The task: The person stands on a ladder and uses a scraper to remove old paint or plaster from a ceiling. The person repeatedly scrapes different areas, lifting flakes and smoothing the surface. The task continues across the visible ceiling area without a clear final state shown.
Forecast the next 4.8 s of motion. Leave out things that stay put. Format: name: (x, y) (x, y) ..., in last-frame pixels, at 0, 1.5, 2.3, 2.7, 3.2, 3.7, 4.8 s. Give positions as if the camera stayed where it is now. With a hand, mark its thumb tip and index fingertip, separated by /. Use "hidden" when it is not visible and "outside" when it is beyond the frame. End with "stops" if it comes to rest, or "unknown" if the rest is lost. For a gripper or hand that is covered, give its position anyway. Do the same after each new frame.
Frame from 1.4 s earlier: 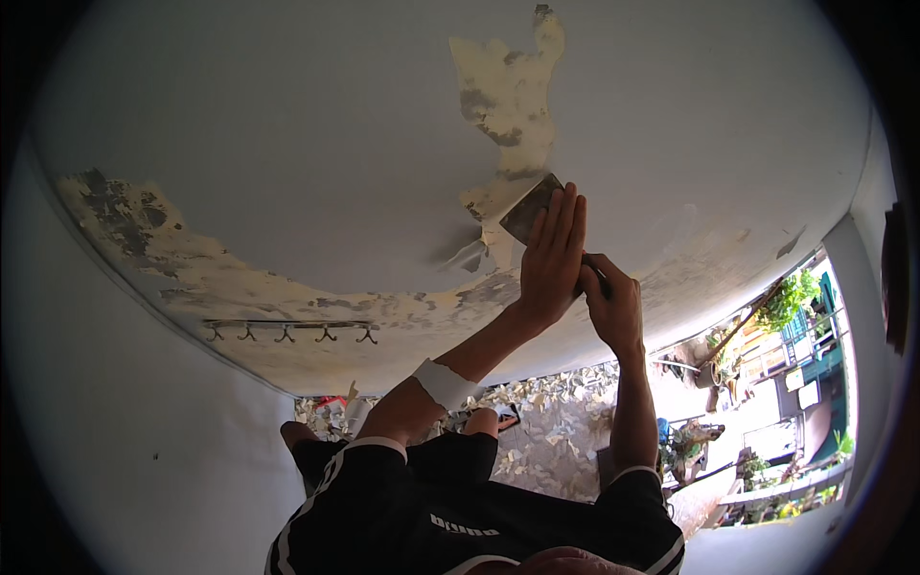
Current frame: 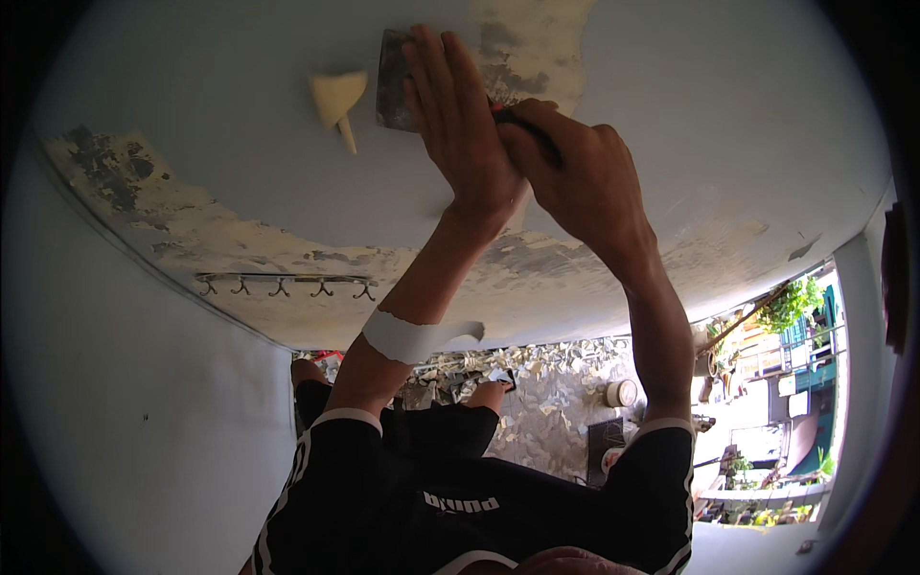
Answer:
metal paint scraper with black handle: (460, 103) (538, 136) (508, 126) (466, 150) (537, 173) (555, 200) (556, 188)
left hand: (525, 98)/(458, 35) (601, 126)/(506, 83) (591, 109)/(473, 89) (573, 138)/(444, 127) (550, 224)/(531, 157) (297, 296)/(303, 293) (582, 246)/(557, 195)
right hand: (512, 137)/(509, 124) (599, 163)/(605, 150) (574, 145)/(588, 128) (514, 154)/(530, 141) (574, 187)/(587, 177) (593, 205)/(599, 206) (587, 215)/(604, 214)

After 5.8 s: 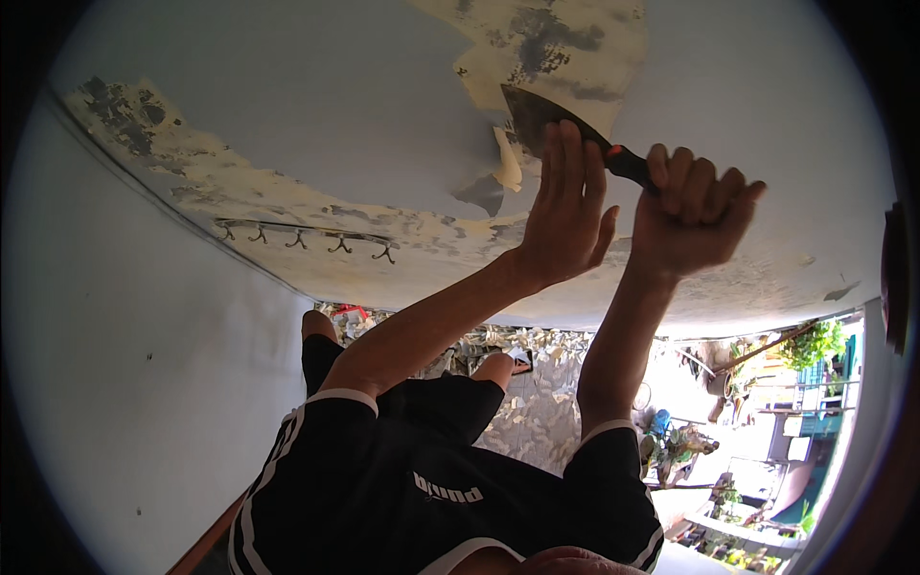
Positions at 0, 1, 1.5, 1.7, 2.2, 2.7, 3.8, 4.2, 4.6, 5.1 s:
metal paint scraper with black handle: (582, 141) (538, 136) (569, 161) (561, 185) (584, 195) (540, 204) (535, 209) (450, 232) (572, 263) (554, 237)
left hand: (614, 212)/(587, 146) (588, 202)/(555, 136) (601, 239)/(576, 168) (599, 251)/(572, 191) (594, 260)/(578, 199) (571, 261)/(549, 204) (561, 263)/(524, 205) (502, 272)/(468, 221) (560, 303)/(570, 257) (558, 292)/(555, 249)
right hand: (760, 186)/(713, 217) (712, 164)/(681, 201) (699, 186)/(661, 229) (680, 198)/(656, 237) (670, 223)/(657, 253) (637, 219)/(617, 250) (655, 251)/(622, 272) (526, 273)/(496, 289) (578, 300)/(584, 268) (580, 274)/(578, 242)

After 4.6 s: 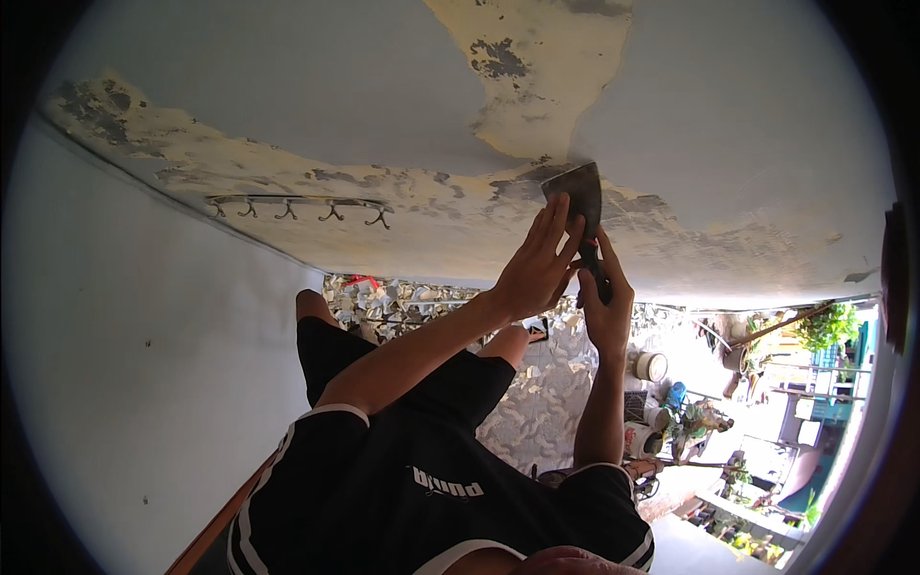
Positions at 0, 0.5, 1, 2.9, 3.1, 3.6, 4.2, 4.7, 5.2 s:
metal paint scraper with black handle: (582, 223) (562, 194) (554, 189) (467, 199) (538, 193) (624, 95) (580, 88) (559, 107) (594, 48)
left hand: (571, 268)/(580, 216) (568, 256)/(564, 208) (567, 258)/(563, 208) (489, 260)/(471, 210) (529, 247)/(530, 196) (684, 150)/(678, 127) (645, 121)/(617, 128) (632, 121)/(601, 130) (658, 73)/(625, 91)
right hand: (590, 265)/(597, 229) (592, 236)/(589, 199) (592, 241)/(588, 201) (495, 235)/(497, 202) (553, 260)/(556, 218) (668, 190)/(685, 154) (636, 169)/(650, 150) (613, 179)/(633, 160) (648, 142)/(681, 127)

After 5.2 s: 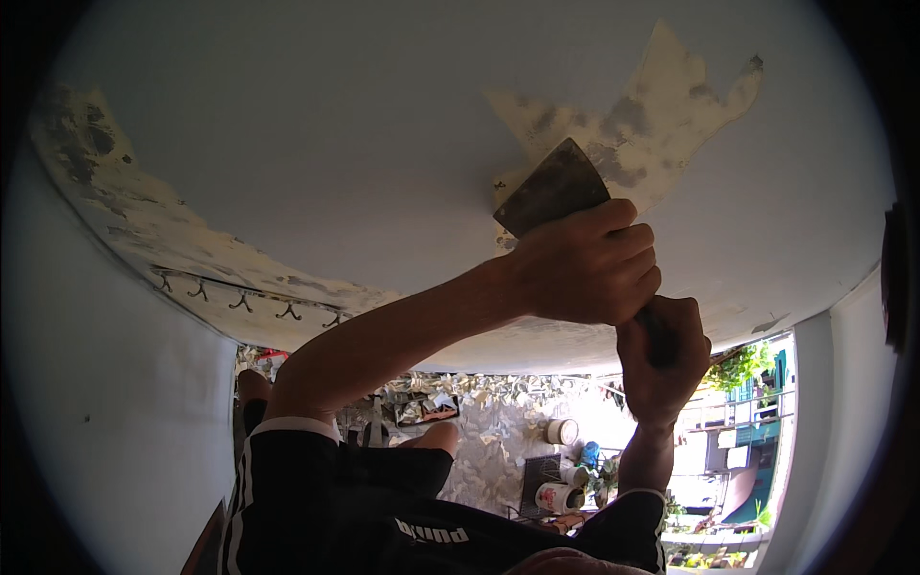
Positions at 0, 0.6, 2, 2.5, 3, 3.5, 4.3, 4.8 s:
metal paint scraper with black handle: (589, 237) (592, 223) (555, 175) (604, 59) (452, 197) outside (447, 231) (428, 232)
left hand: (630, 261)/(607, 278) (629, 249)/(607, 258) (598, 246)/(627, 184) (636, 141)/(683, 81) (496, 229)/(531, 179) unknown
right hand: (615, 315)/(639, 305) (613, 304)/(632, 294) (542, 277)/(547, 277) (554, 185)/(565, 189) (429, 271)/(447, 266) (250, 60)/(328, 4) (445, 305)/(458, 299) (417, 301)/(434, 295)

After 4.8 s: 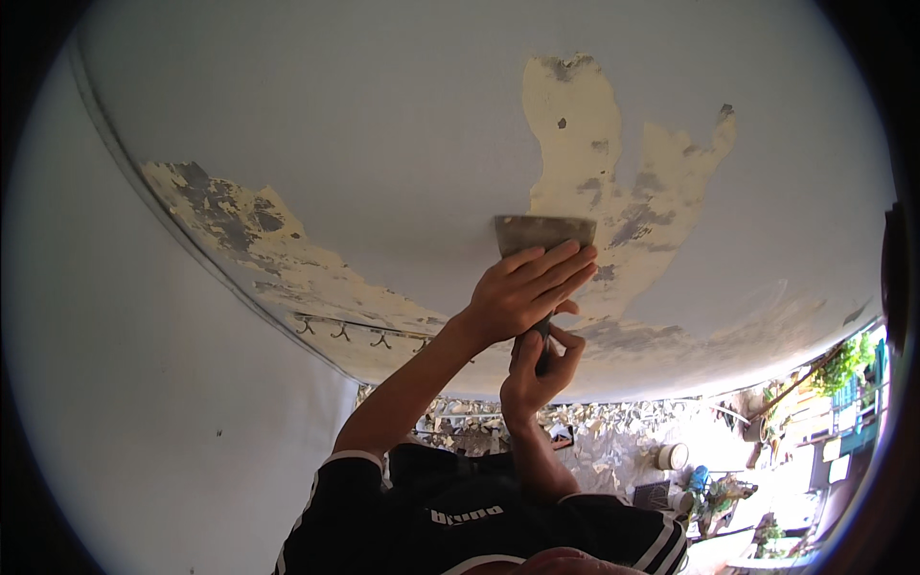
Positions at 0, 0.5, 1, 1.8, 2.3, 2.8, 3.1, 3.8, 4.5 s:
metal paint scraper with black handle: (540, 276) (552, 250) (534, 277) (521, 286) (571, 216) (648, 233) (626, 224) (581, 173) (510, 119)
left hand: (575, 297)/(591, 264) (593, 289)/(597, 245) (570, 301)/(577, 261) (561, 310)/(563, 275) (641, 230)/(595, 175) (698, 256)/(670, 183) (683, 248)/(650, 172) (643, 171)/(595, 101) (583, 104)/(489, 37)
right hand: (536, 326)/(548, 322) (541, 331)/(562, 318) (540, 342)/(547, 325) (516, 349)/(523, 339) (621, 294)/(625, 274) (674, 299)/(678, 284) (665, 294)/(668, 281) (639, 235)/(644, 220) (596, 155)/(597, 146)

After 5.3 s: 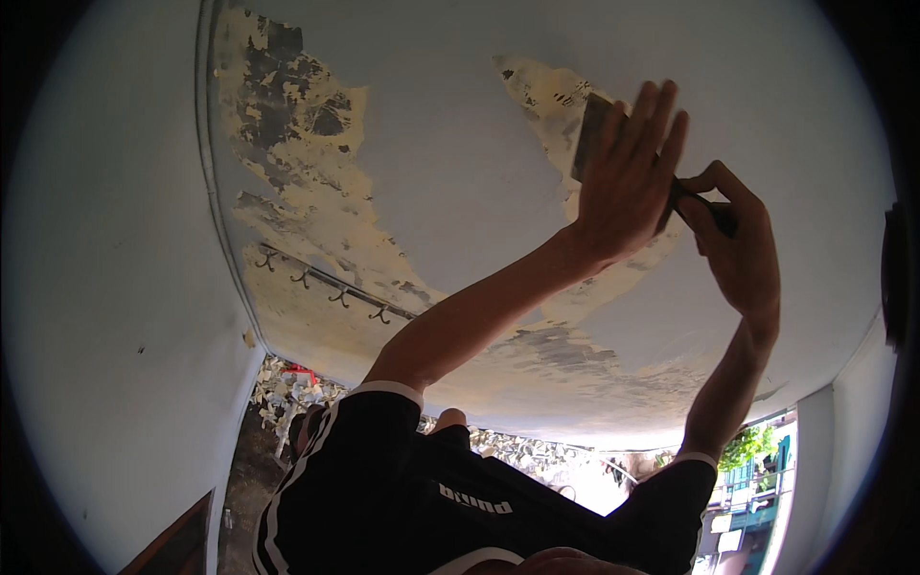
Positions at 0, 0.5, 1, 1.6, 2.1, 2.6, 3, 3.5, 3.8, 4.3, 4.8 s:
metal paint scraper with black handle: (640, 172) (617, 144) (607, 149) (609, 146) (624, 159) (622, 180) (587, 218) (592, 224) (516, 240) (602, 225) (595, 212)
left hand: (668, 173)/(676, 120) (663, 139)/(646, 151) (638, 130)/(625, 146) (662, 135)/(647, 147) (654, 142)/(635, 155) (665, 162)/(650, 179) (638, 191)/(614, 214) (624, 207)/(603, 231) (561, 223)/(544, 238) (645, 225)/(631, 229) (643, 217)/(624, 220)
right hand: (684, 193)/(682, 191) (662, 167)/(661, 155) (681, 134)/(673, 114) (761, 134)/(736, 182) (734, 138)/(717, 182) (750, 168)/(731, 214) (687, 194)/(679, 234) (689, 236)/(670, 269) (609, 236)/(594, 272) (728, 266)/(694, 292) (725, 262)/(689, 285)

